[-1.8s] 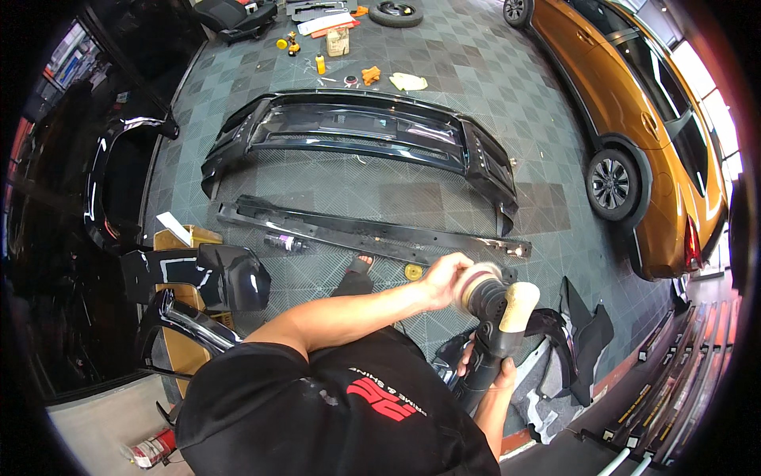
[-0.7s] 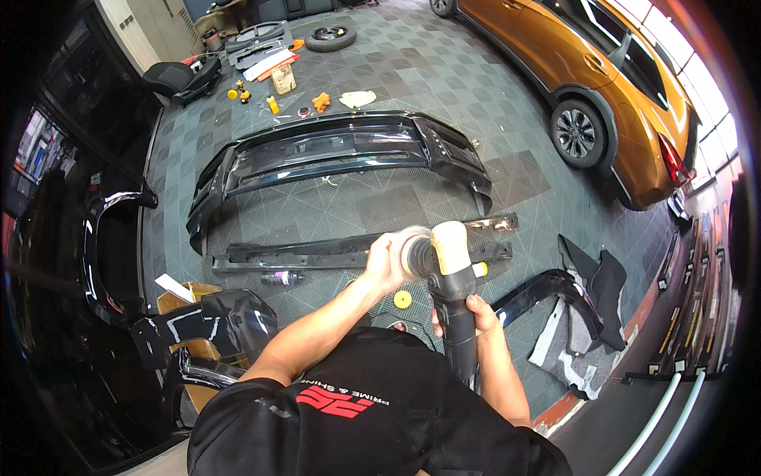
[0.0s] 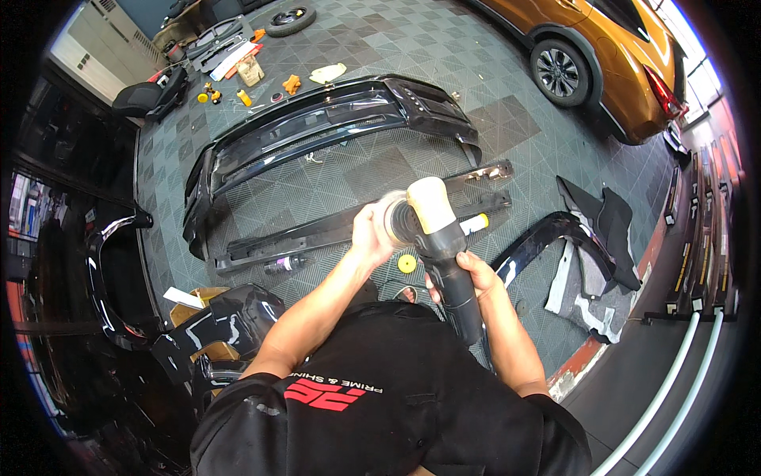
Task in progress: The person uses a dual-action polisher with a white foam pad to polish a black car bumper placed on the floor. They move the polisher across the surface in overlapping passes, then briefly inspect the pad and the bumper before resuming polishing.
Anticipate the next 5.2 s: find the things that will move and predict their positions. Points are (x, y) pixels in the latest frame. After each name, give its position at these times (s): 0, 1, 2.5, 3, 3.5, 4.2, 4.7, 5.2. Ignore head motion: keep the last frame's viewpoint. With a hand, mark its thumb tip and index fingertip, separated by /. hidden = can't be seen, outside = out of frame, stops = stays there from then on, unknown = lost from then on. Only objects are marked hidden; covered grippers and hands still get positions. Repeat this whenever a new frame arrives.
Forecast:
black dual-action polisher with white pad: (442, 252) (435, 252) (464, 213) (467, 213) (469, 213) (475, 210) stops
left hand: (380, 201)/(405, 192) (368, 201)/(399, 194) (432, 255)/(430, 249) (397, 148)/(430, 149) (399, 155)/(433, 151) (407, 161)/(439, 163) (424, 167)/(444, 165) (416, 158)/(436, 160)
right hand: (460, 255)/(425, 256) (453, 253)/(422, 254) (472, 195)/(446, 200) (480, 202)/(448, 201) (482, 200)/(447, 200) (497, 201)/(454, 200) stops

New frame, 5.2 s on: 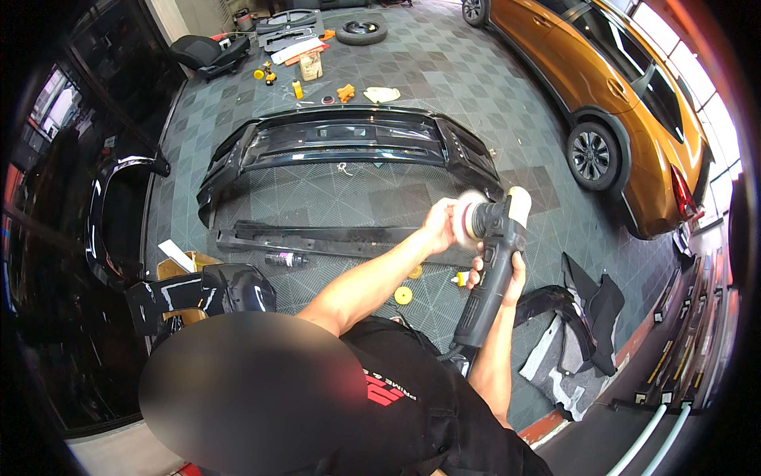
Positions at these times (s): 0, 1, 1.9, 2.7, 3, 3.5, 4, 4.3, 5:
black dual-action polisher with white pad: (496, 256) (496, 252) (495, 254) (489, 255) (489, 257) (489, 257) (487, 255) (478, 249) (473, 242)
left hand: (455, 198)/(471, 205) (447, 191)/(473, 202) (444, 190)/(472, 201) (441, 190)/(470, 199) (441, 189)/(470, 200) (438, 185)/(469, 196) (435, 178)/(474, 195) (434, 175)/(466, 187) (430, 166)/(457, 179)
right hand: (520, 253)/(480, 244) (519, 250)/(478, 242) (519, 252)/(477, 243) (511, 251)/(471, 244) (508, 251)/(470, 243) (510, 258)/(471, 239) (505, 257)/(468, 238) (496, 251)/(460, 236) (487, 245)/(451, 232)

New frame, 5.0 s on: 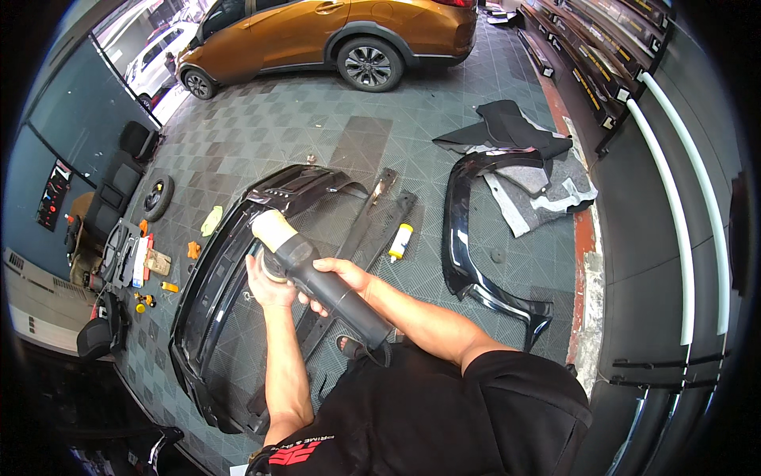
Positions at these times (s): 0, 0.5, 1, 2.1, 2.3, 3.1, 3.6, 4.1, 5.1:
black dual-action polisher with white pad: (308, 269) (312, 269) (321, 266) (328, 265) (324, 261) (319, 260) (276, 257) (252, 258) (230, 251)
left hand: (245, 256)/(268, 239) (254, 259)/(271, 243) (266, 260)/(274, 242) (272, 262)/(286, 248) (272, 252)/(287, 233) (249, 257)/(264, 238) (215, 248)/(228, 227) (200, 259)/(220, 234) (182, 252)/(189, 220)
right hand: (315, 259)/(290, 282) (319, 259)/(296, 279) (325, 255)/(301, 278) (336, 252)/(310, 273) (332, 251)/(307, 269) (336, 240)/(299, 274) (302, 243)/(264, 274) (278, 244)/(243, 270) (268, 245)/(209, 274)

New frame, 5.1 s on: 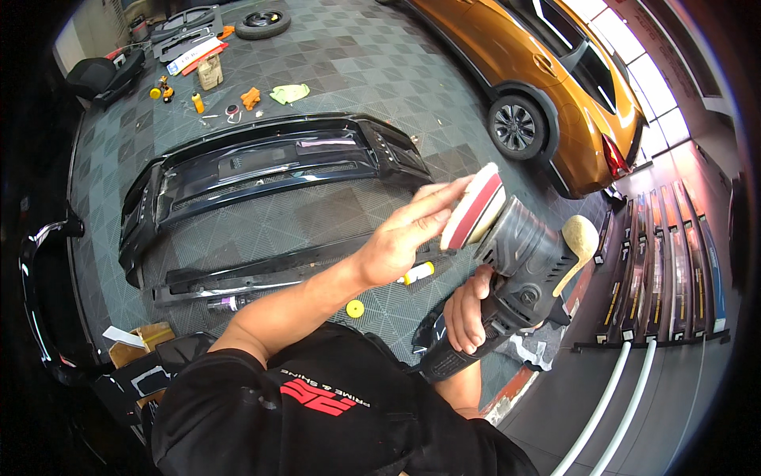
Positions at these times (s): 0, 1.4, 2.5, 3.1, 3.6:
black dual-action polisher with white pad: (514, 292) (487, 300) (418, 319) (403, 305) (401, 302)
white and yellow 3M polish bottle: (417, 274) (417, 274) (415, 274) (404, 250) (406, 260)
left hand: (437, 204)/(466, 180) (464, 350)/(448, 328) (410, 282)/(409, 266) (400, 258)/(404, 234) (408, 268)/(406, 250)
right hand: (544, 323)/(478, 288) (507, 304)/(482, 295) (427, 317)/(413, 315) (411, 300)/(401, 299) (406, 296)/(398, 294)

